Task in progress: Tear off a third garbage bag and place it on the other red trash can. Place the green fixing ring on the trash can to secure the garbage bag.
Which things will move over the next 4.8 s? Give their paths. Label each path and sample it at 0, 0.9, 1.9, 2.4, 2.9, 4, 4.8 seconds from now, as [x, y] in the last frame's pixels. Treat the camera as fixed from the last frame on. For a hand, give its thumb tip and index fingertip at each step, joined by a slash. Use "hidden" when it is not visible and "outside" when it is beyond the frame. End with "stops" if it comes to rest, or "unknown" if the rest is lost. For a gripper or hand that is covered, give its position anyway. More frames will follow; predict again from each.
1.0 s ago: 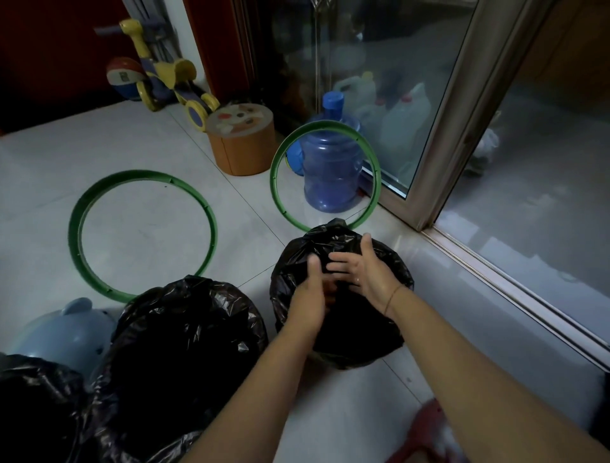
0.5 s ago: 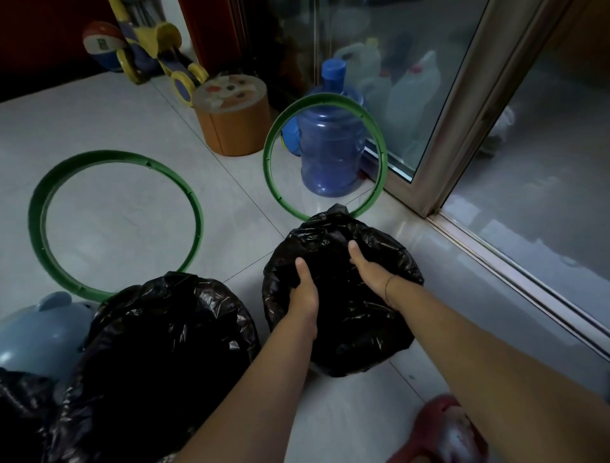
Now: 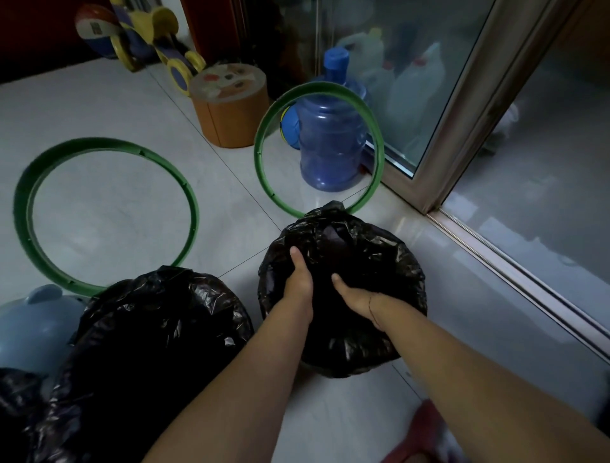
green plastic ring: [319, 151] [319, 151] [330, 147] [347, 286] [344, 290] [361, 273] [361, 273]
green plastic ring: [107, 217] [107, 217] [107, 217] [107, 217] [107, 217] [125, 216] [186, 348]
left hand: [300, 250]/[319, 279] [278, 212]/[322, 235] [218, 135]/[246, 153] [284, 230]/[270, 245] [305, 271]/[259, 254] [2, 244]/[42, 255] outside/[59, 361]
right hand: [331, 269]/[341, 289] [353, 213]/[336, 245] [439, 119]/[393, 143] [408, 237]/[401, 232] [390, 264]/[407, 236] [158, 194]/[193, 194] [200, 282]/[206, 285]

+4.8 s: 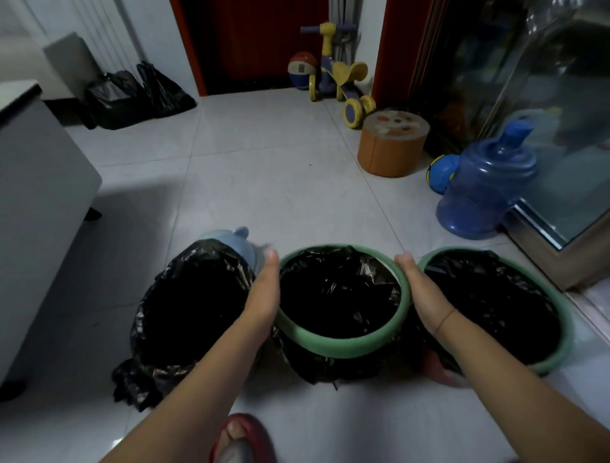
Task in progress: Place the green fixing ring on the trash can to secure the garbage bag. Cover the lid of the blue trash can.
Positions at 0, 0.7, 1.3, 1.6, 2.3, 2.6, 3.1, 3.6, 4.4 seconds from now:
green plastic ring: [340, 300] [342, 306] [356, 297] stops
light blue domed lid with ears: [229, 245] [229, 245] [229, 245] [229, 245] [220, 250] [207, 217] [167, 203] [195, 303] [200, 305]
left hand: [272, 247]/[297, 264] [295, 279]/[273, 271] [154, 208]/[168, 224] [158, 226]/[174, 238] [167, 241]/[182, 255] [141, 200]/[157, 214] [46, 158]/[87, 180] [86, 270]/[114, 286] [110, 291]/[126, 283]
right hand: [400, 250]/[383, 259] [382, 274]/[392, 263] [250, 208]/[259, 200] [229, 209]/[237, 205] [229, 219]/[233, 227] [216, 174]/[220, 184] [178, 126]/[185, 146] [195, 225]/[211, 248] [222, 240]/[224, 251]

